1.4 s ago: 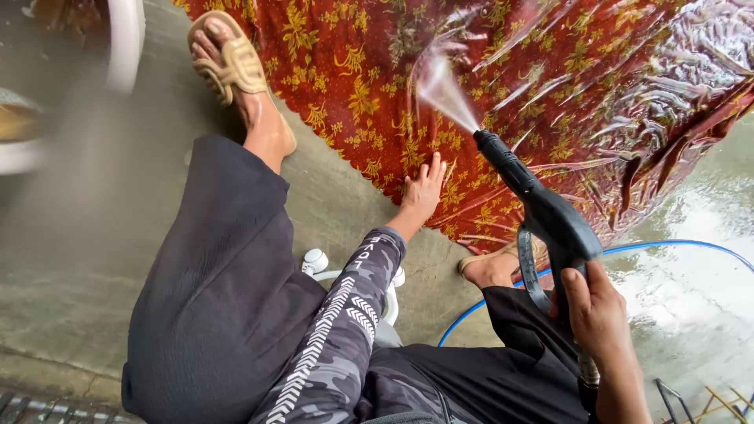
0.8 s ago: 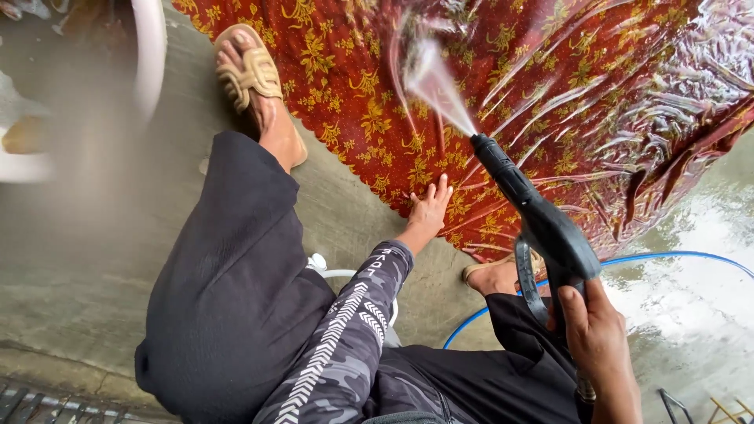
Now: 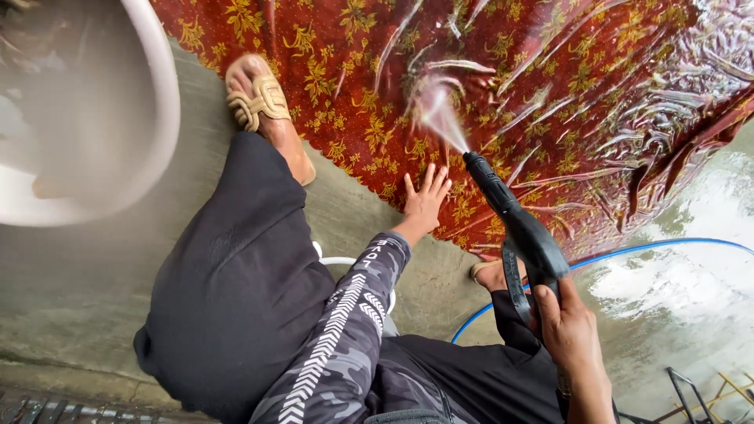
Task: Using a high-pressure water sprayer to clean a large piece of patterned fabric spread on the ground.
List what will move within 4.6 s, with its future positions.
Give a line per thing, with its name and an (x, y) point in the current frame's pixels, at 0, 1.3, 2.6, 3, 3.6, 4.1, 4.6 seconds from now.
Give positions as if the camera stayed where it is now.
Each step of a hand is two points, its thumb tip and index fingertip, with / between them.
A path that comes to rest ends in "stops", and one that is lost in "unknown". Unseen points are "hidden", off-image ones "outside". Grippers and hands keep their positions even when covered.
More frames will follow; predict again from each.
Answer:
black pressure washer spray gun: (528, 236) (527, 226) (515, 205) (516, 217) (502, 214) stops
left hand: (435, 222)/(451, 179) (438, 237)/(450, 189) (417, 195)/(439, 173) (407, 207)/(434, 187) (410, 219)/(429, 196) stops
right hand: (542, 289)/(540, 293) (545, 287)/(540, 295) (532, 257)/(529, 269) (534, 269)/(532, 282) (518, 262)/(516, 274) stops

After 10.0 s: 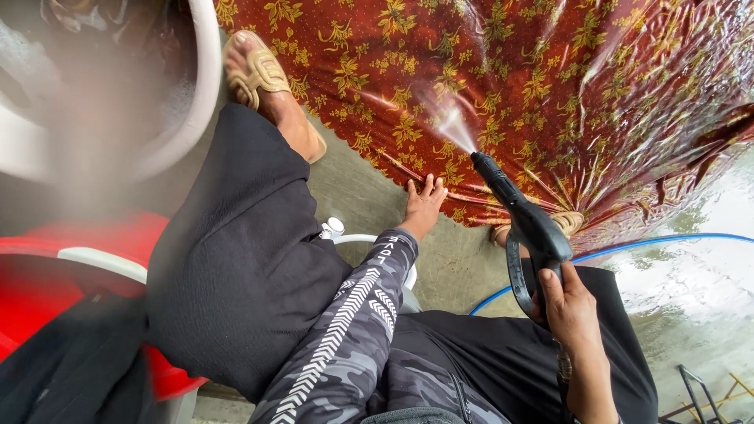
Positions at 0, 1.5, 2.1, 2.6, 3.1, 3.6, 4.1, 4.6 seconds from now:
right hand: (545, 270)/(545, 288) (542, 271)/(539, 287) (540, 269)/(537, 288) (539, 264)/(535, 274) (542, 263)/(536, 270) (544, 265)/(539, 272) (542, 266)/(540, 280) (535, 272)/(533, 283)

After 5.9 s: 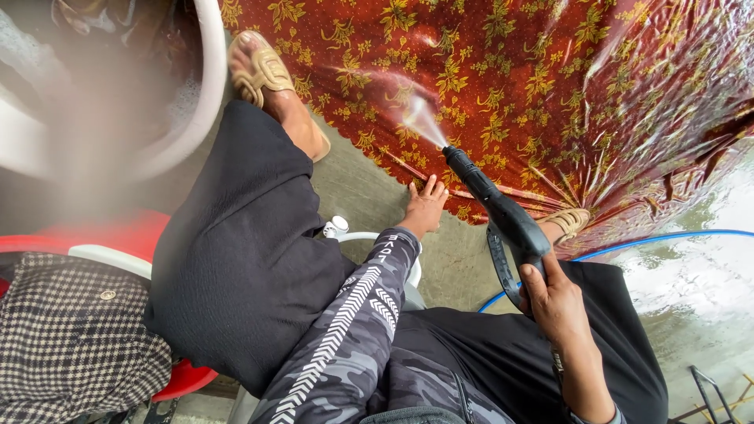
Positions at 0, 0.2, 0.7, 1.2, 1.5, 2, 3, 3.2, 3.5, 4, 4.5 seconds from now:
black pressure washer spray gun: (511, 220) (510, 221) (507, 219) (502, 219) (499, 218) (484, 223) (491, 225) (488, 228) (475, 230) (482, 244) (480, 245)
left hand: (434, 224)/(447, 190) (435, 226)/(447, 190) (435, 226)/(446, 192) (434, 226)/(447, 192) (435, 226)/(447, 191) (435, 224)/(448, 192) (433, 208)/(448, 191) (435, 206)/(449, 190) (434, 211)/(442, 198) (431, 215)/(439, 206) (433, 212)/(449, 190)
right hand: (525, 267)/(523, 253) (524, 267)/(523, 254) (517, 263)/(518, 267) (517, 269)/(517, 277) (511, 265)/(514, 277) (496, 266)/(500, 268) (503, 270)/(507, 274) (499, 267)/(505, 258) (491, 271)/(498, 255) (503, 291)/(504, 280) (498, 286)/(508, 277)

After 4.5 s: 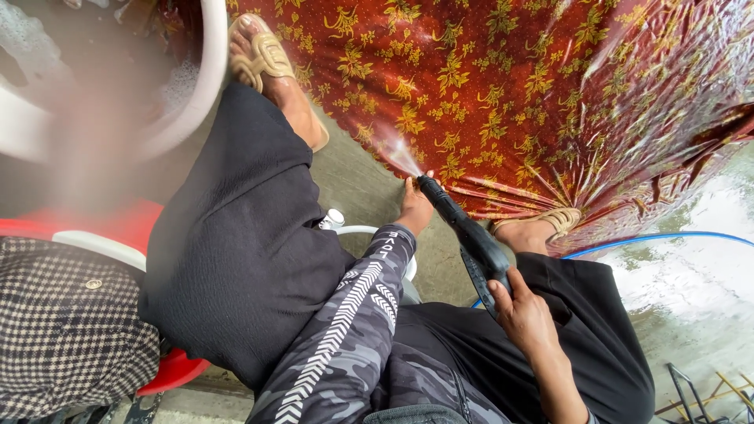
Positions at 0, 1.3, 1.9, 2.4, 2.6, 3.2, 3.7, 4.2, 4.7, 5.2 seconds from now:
black pressure washer spray gun: (476, 241) (451, 235) (452, 235) (478, 232) (472, 229) (465, 226) (467, 230) (486, 223) (478, 219) (482, 224)
right hand: (493, 283)/(502, 274) (471, 279)/(478, 262) (475, 282)/(478, 261) (496, 275)/(496, 265) (491, 272)/(493, 261) (483, 270)/(486, 269) (487, 275)/(487, 272) (498, 266)/(500, 278) (495, 263)/(495, 255) (497, 269)/(499, 280)

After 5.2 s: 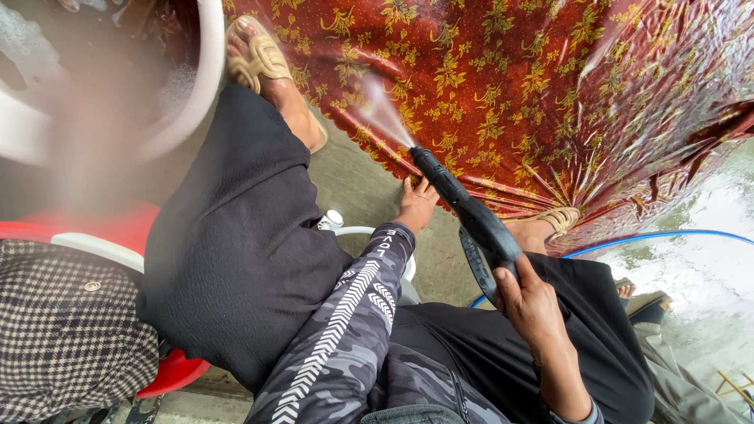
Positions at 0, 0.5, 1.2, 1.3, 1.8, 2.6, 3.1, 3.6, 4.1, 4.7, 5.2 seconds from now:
black pressure washer spray gun: (481, 223) (523, 211) (521, 206) (519, 204) (518, 202) (518, 203) (520, 206) (535, 202) (523, 202) (533, 199) (552, 207)
left hand: (423, 208)/(441, 190) (430, 198)/(444, 182) (429, 223)/(444, 183) stops
right hand: (496, 267)/(498, 279) (532, 255)/(532, 266) (527, 250)/(527, 259) (526, 249)/(527, 258) (527, 247)/(528, 258) (530, 251)/(528, 258) (537, 259)/(533, 260) (547, 247)/(550, 266) (533, 245)/(532, 258) (542, 246)/(540, 256) (566, 252)/(566, 270)

